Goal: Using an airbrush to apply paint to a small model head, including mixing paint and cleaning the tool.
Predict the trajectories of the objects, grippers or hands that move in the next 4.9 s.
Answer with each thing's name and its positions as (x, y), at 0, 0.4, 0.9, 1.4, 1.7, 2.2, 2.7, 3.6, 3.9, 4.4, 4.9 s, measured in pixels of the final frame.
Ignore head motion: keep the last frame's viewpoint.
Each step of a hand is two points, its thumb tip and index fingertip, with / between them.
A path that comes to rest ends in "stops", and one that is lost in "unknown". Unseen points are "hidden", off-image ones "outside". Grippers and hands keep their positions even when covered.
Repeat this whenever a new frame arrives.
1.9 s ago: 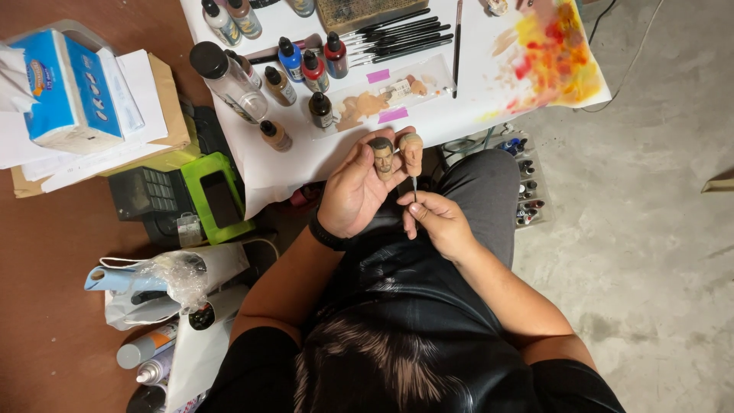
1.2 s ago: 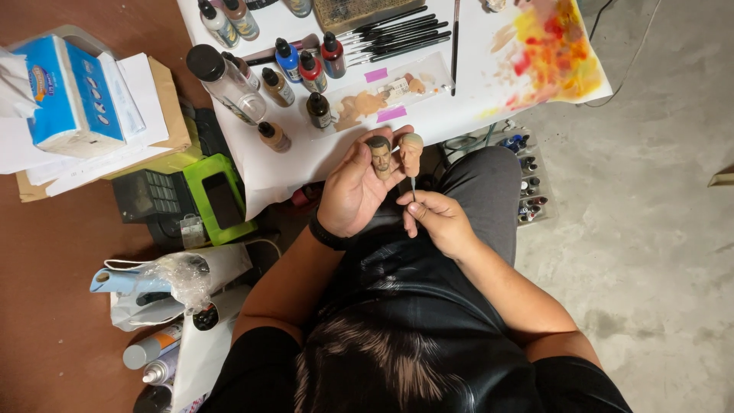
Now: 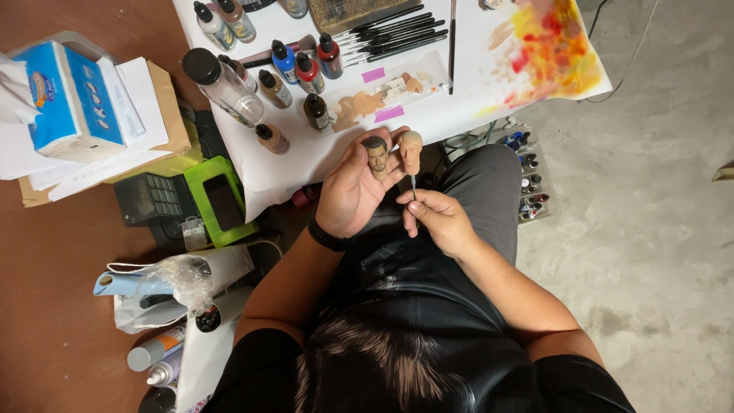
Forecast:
right hand: (411, 204)/(400, 199) (413, 203)/(401, 198) (414, 204)/(402, 197) (417, 204)/(403, 195) (418, 203)/(403, 195) (422, 200)/(407, 192) (425, 196)/(409, 189) stops

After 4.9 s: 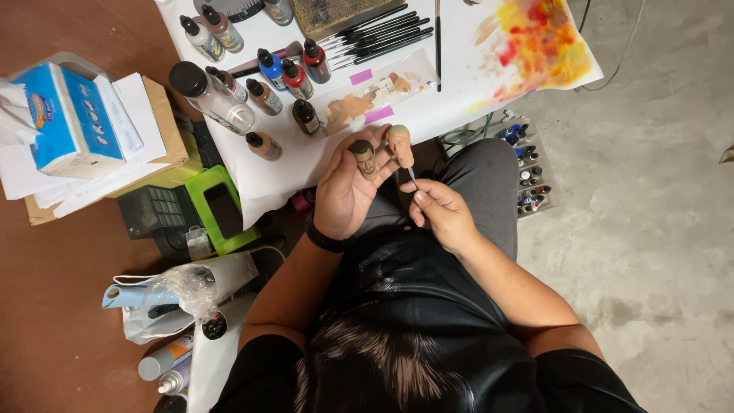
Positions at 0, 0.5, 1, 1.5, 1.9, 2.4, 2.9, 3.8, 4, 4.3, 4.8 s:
flesh-toned model head on a stick: (399, 145) (398, 145) (412, 141) (496, 125) (508, 127) (507, 129) (606, 41) (646, 29) (637, 29) (631, 33) (620, 38)
dark-haired painted model head: (364, 158) (363, 158) (363, 158) (373, 167) (374, 167) (374, 168) (378, 173) stops
left hand: (347, 153)/(368, 133) (346, 152)/(367, 134) (346, 154)/(367, 135) (354, 159)/(378, 146) (357, 159)/(379, 147) (356, 160)/(379, 147) (360, 163)/(385, 153) (368, 165)/(388, 157) stops
right hand: (420, 193)/(404, 187) (418, 194)/(404, 187) (426, 191)/(412, 183) (478, 181)/(465, 168) (486, 183)/(473, 170) (486, 184)/(471, 171) (566, 100)/(559, 86) (592, 91)/(585, 80) (588, 94)/(586, 86) (582, 96)/(578, 90) (570, 107)/(565, 100)

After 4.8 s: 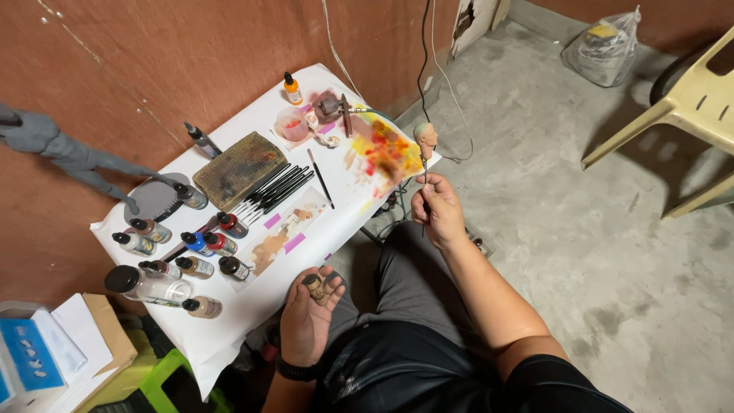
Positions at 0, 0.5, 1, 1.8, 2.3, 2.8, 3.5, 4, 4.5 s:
flesh-toned model head on a stick: (427, 139) (411, 153) (399, 165) (390, 175) (389, 178) (393, 185) (384, 199) (376, 203) (383, 200)
dark-haired painted model head: (315, 288) (315, 286) (315, 288) (314, 288) (314, 289) (322, 285) (307, 289) (174, 214) hidden
left hand: (301, 286)/(316, 272) (302, 287)/(316, 271) (301, 287)/(316, 272) (300, 289)/(314, 273) (301, 289)/(314, 275) (307, 284)/(317, 266) (317, 293)/(310, 265) (178, 225)/(175, 196) (153, 194)/(158, 180)
right hand: (425, 185)/(420, 182) (413, 204)/(408, 200) (406, 215)/(400, 212) (399, 225)/(393, 220) (398, 227)/(392, 221) (403, 230)/(396, 222) (396, 242)/(389, 235) (389, 246)/(384, 240) (395, 243)/(389, 235)

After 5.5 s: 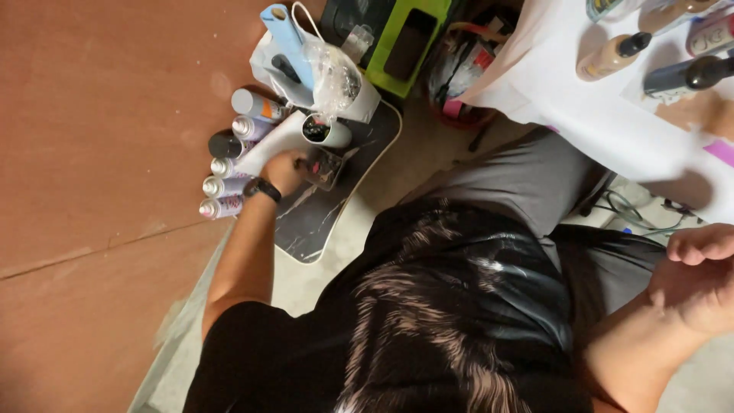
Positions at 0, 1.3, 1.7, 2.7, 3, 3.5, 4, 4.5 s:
white paper sheet: (273, 143) (273, 143) (284, 136) (292, 215) (296, 210) (324, 228) (361, 245) hidden
left hand: (302, 168)/(309, 161) (321, 165)/(321, 160) (295, 158)/(271, 129) (286, 206)/(289, 213) (289, 195)/(273, 185) (300, 201)/(293, 197) unknown
right hand: outside/(709, 256) outside/(711, 257) outside/(708, 259) outside/(704, 247) (728, 242)/(731, 237) (733, 239)/outside (733, 244)/outside outside

